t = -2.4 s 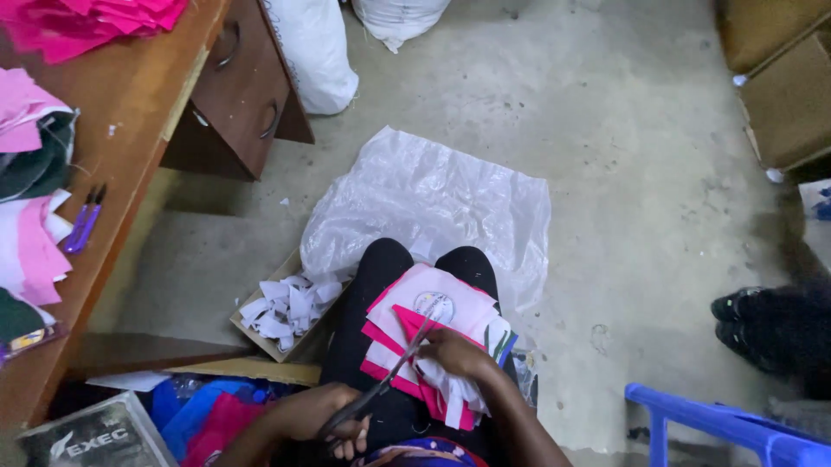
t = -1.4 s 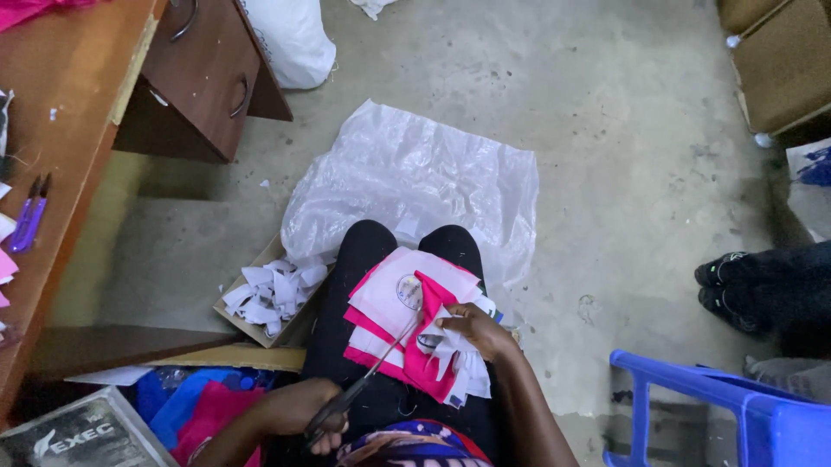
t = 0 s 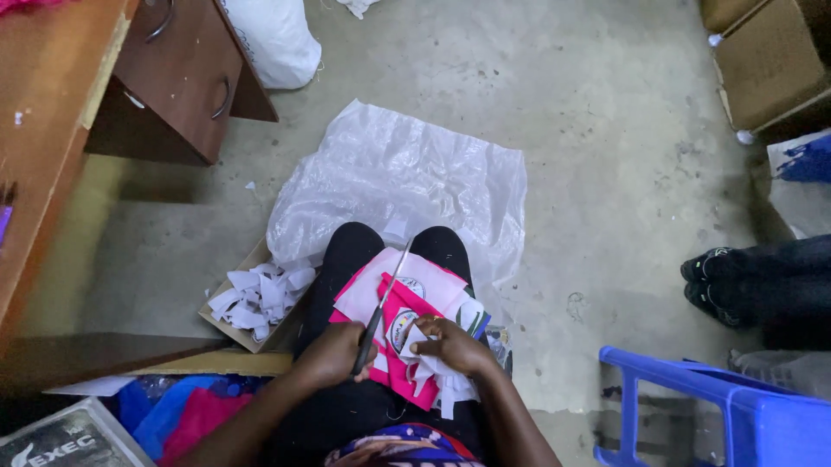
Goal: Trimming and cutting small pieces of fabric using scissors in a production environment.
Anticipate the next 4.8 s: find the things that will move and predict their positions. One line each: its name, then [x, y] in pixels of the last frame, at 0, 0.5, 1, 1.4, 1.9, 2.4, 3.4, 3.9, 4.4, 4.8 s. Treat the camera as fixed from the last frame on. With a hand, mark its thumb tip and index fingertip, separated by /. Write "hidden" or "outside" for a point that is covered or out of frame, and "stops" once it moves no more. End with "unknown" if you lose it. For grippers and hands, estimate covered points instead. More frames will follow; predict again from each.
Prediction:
large black-handled scissors: [379, 311] [424, 296] [199, 402] [318, 270] [370, 269] [347, 270] [352, 274] [399, 274] [361, 289] [328, 432]
pink fabric piece with badge and white backing: [408, 335] [408, 340] [201, 448] [189, 439] stops
pink fabric piece with badge and white backing: [410, 288] [410, 288] [410, 288] [410, 288] [401, 297] [395, 320] [389, 314] [398, 300] [400, 310] [405, 311]
bunch of white backing scraps: [441, 372] [470, 365] [460, 345] [470, 347] [451, 342] [429, 378] [428, 376] [422, 369] [431, 375] [433, 370]
left hand: [368, 355]/[366, 366] [393, 327]/[389, 319] [170, 433]/[167, 450] [324, 310]/[309, 306] [365, 313]/[357, 299] [367, 307]/[362, 309] [359, 318]/[353, 310] [409, 323]/[405, 300] [377, 335]/[372, 333] outside
right hand: [411, 346]/[417, 346] [467, 342]/[460, 335] [474, 326]/[466, 308] [476, 317]/[477, 298] [415, 311]/[401, 303] [389, 329]/[392, 344] [391, 325]/[390, 327] [407, 320]/[404, 318] [405, 326]/[410, 321] [411, 319]/[413, 313]

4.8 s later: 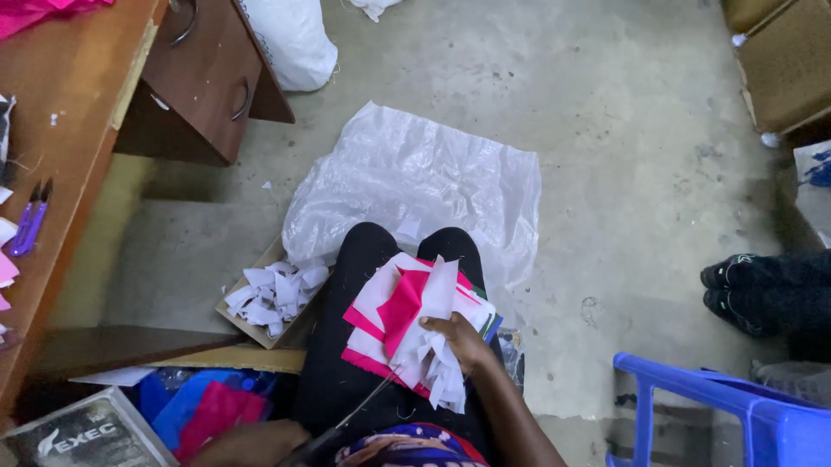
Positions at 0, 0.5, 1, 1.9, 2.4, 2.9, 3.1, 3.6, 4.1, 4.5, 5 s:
large black-handled scissors: [335, 429] [334, 415] [368, 379] [383, 348] [384, 335] [385, 233] [412, 247] [331, 266] [369, 272] [391, 254] [351, 374]
pink fabric piece with badge and white backing: [413, 311] [409, 311] [410, 308] [401, 307] [394, 308] [384, 317] [387, 315] [390, 295] [397, 318] [385, 321] [388, 313]
bunch of white backing scraps: [440, 371] [439, 373] [438, 379] [429, 385] [422, 386] [418, 385] [445, 387] [459, 357] [435, 359] [427, 369] [412, 349]
left hand: [306, 466]/outside [316, 458]/outside [347, 428]/[336, 442] [370, 394]/[365, 399] [378, 378]/[387, 381] [382, 269]/[367, 266] [401, 283]/[386, 268] [361, 281]/[348, 275] [368, 317]/[361, 306] [383, 288]/[376, 285] [338, 433]/[331, 446]
right hand: [419, 320]/[421, 314] [414, 321]/[415, 311] [407, 330]/[407, 311] [390, 342]/[393, 330] [389, 345]/[388, 342] [420, 361]/[386, 353] [444, 335]/[431, 347] [455, 339]/[451, 336] [400, 320]/[408, 324] [374, 320]/[379, 323] [403, 298]/[418, 296]

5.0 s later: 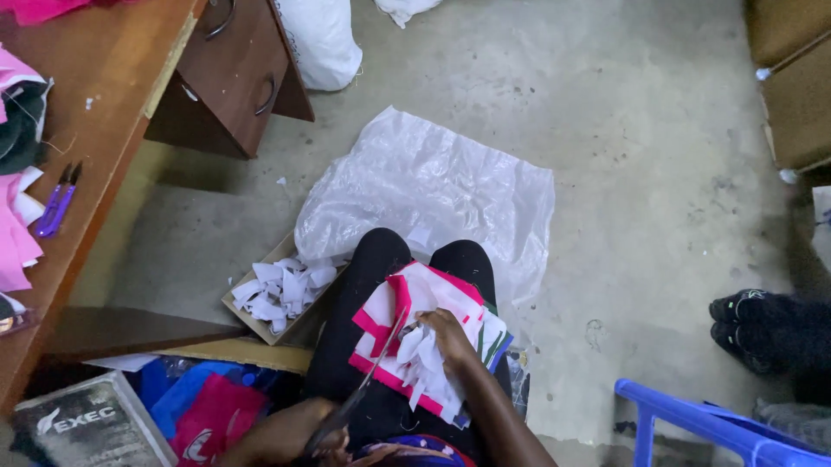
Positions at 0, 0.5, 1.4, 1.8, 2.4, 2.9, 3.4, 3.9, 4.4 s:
large black-handled scissors: [364, 384] [367, 377] [377, 353] [376, 355] [362, 363] [355, 366] [387, 387] [365, 305] [352, 402]
pink fabric piece with badge and white backing: [403, 324] [397, 317] [385, 317] [379, 321] [389, 321] [408, 328] [428, 326] [420, 310] [417, 302]
bunch of white backing scraps: [423, 363] [415, 372] [405, 374] [398, 380] [439, 370] [453, 374] [461, 366] [442, 368] [437, 360]
left hand: [346, 444]/[338, 456] [360, 417]/[357, 427] [371, 399]/[369, 407] [373, 399]/[371, 412] [334, 398]/[331, 388] [313, 390]/[319, 377] [373, 439]/[374, 432] [378, 344]/[380, 341] [330, 448]/[322, 458]
right hand: [420, 311]/[433, 309] [403, 321]/[415, 319] [397, 329]/[400, 328] [391, 338]/[391, 347] [439, 322]/[433, 319] [442, 323]/[453, 308] [442, 318]/[439, 323] [428, 321]/[426, 311] [422, 316]/[441, 309]

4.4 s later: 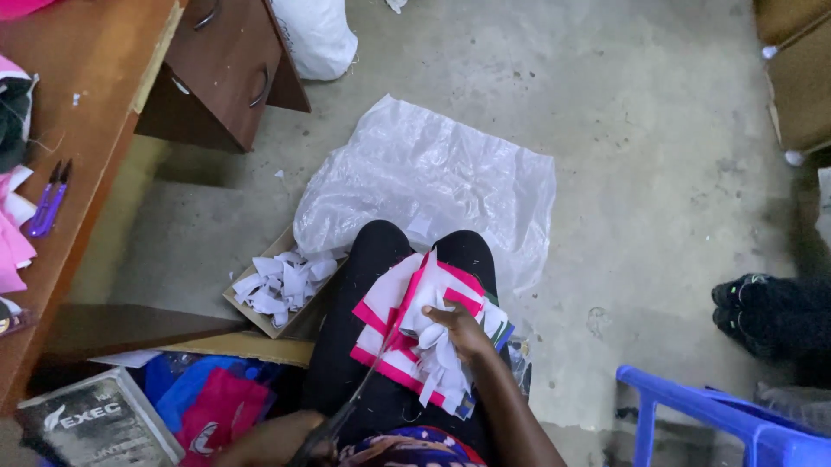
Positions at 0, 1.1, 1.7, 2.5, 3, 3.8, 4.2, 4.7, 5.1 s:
large black-handled scissors: [353, 402] [384, 355] [388, 343] [355, 359] [351, 392] [364, 316] [377, 292] [311, 411] [329, 377]
pink fabric piece with badge and white backing: [418, 301] [417, 309] [410, 307] [404, 314] [467, 302] [406, 314] [397, 311] [383, 302] [378, 302]
bunch of white backing scraps: [439, 359] [437, 367] [435, 366] [435, 353] [510, 350] [410, 382] [406, 370] [388, 364] [383, 366]
left hand: [331, 449]/[324, 459] [370, 390]/[373, 412] [372, 378]/[377, 391] [338, 392]/[331, 402] [332, 423]/[321, 428] [395, 345]/[364, 327] [379, 330]/[364, 326] [298, 448]/[294, 458] [323, 416]/[326, 420]
right hand: [423, 315]/[442, 308] [418, 320]/[440, 310] [420, 327]/[440, 316] [446, 289]/[414, 295] [510, 295]/[499, 307] [403, 326]/[400, 344] [420, 323]/[413, 318] [397, 314]/[401, 311] [384, 316]/[402, 311]

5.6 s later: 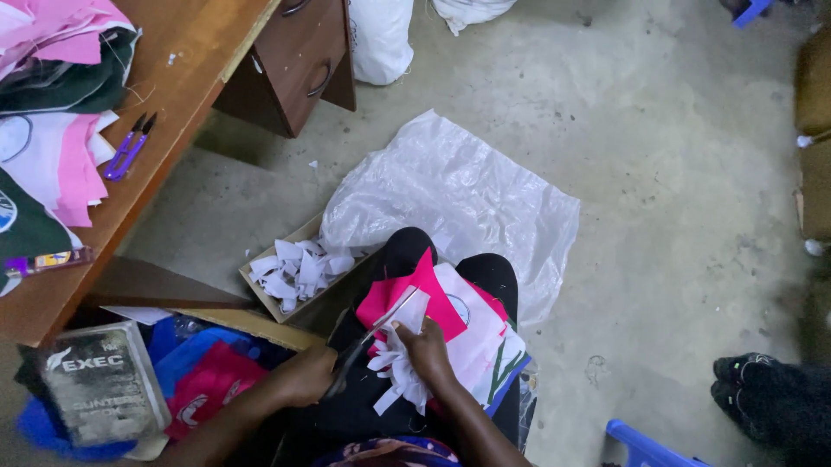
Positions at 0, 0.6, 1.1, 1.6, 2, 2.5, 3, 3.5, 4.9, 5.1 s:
large black-handled scissors: [367, 337] [359, 336] [348, 307] [356, 257] [302, 295] [315, 315] [388, 293] [354, 272] [290, 268] [267, 263]
pink fabric piece with badge and white backing: [410, 302] [414, 306] [399, 303] [397, 305] [336, 338] [222, 392] stops
pink fabric piece with badge and white backing: [462, 315] [462, 315] [462, 315] [462, 315] [462, 315] [462, 315] [462, 315] [462, 315] [479, 390] [458, 348]
bunch of white backing scraps: [397, 367] [398, 371] [397, 370] [405, 368] [476, 378] [451, 365] [399, 334] [371, 312] [306, 283] [313, 283]
stack of fabric pieces with white backing: [457, 345] [457, 345] [457, 345] [457, 345] [457, 345] [457, 345] [457, 345] [457, 345] [460, 411] [436, 373]
left hand: [342, 386]/[336, 395] [345, 372]/[337, 373] [342, 341]/[340, 348] [365, 293]/[352, 281] [300, 332]/[302, 318] [328, 349]/[333, 343] [412, 353]/[406, 320] [365, 293]/[368, 284] [313, 285]/[298, 297] [294, 279]/[289, 282]
right hand: [394, 321]/[393, 328] [387, 327]/[386, 331] [381, 338]/[398, 317] [400, 349]/[406, 330] [477, 360]/[475, 335] [473, 313]/[453, 316] [401, 339]/[400, 302] [364, 396]/[389, 314] [473, 355]/[488, 332] [449, 301]/[462, 291]

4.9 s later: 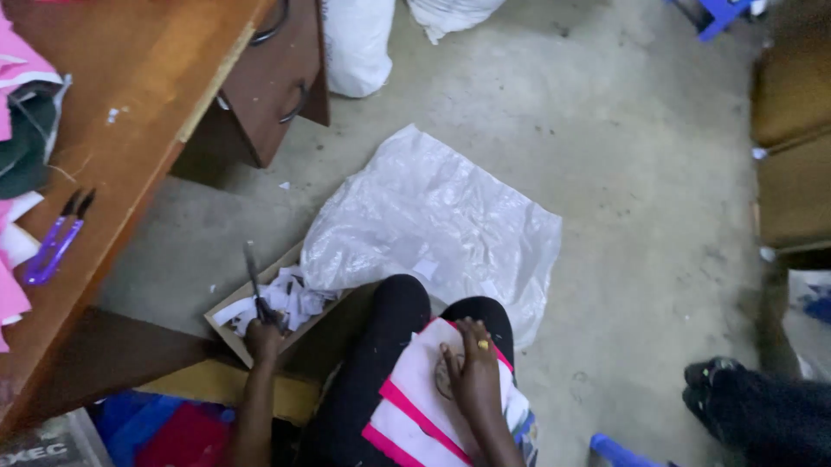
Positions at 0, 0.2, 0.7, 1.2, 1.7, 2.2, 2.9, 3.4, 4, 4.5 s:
large black-handled scissors: [258, 298] [232, 296] [365, 285] [421, 280] [420, 301] [427, 288] [394, 329] [458, 332] [378, 440] [397, 405]
pink fabric piece with badge and white backing: [448, 374] [428, 341] [426, 357] [443, 362] [450, 362] [463, 365] [470, 363] [460, 342] stops
stack of fabric pieces with white backing: [441, 402] [416, 373] [421, 375] [436, 384] stops
left hand: [284, 311]/[271, 326] [262, 308]/[258, 311] [370, 321]/[352, 316] [404, 306]/[398, 297] [421, 332]/[416, 327] [437, 332]/[433, 330] [408, 384]/[393, 362] [447, 362]/[439, 354] outside [386, 448]/[376, 466]
right hand: [445, 346]/[456, 322] [417, 300]/[429, 289] [425, 317]/[432, 289] [424, 373]/[418, 375] [428, 353]/[421, 362] [426, 349]/[416, 362] [447, 338]/[445, 370] [441, 346]/[440, 364] [462, 337]/[458, 328] [462, 341]/[468, 331]

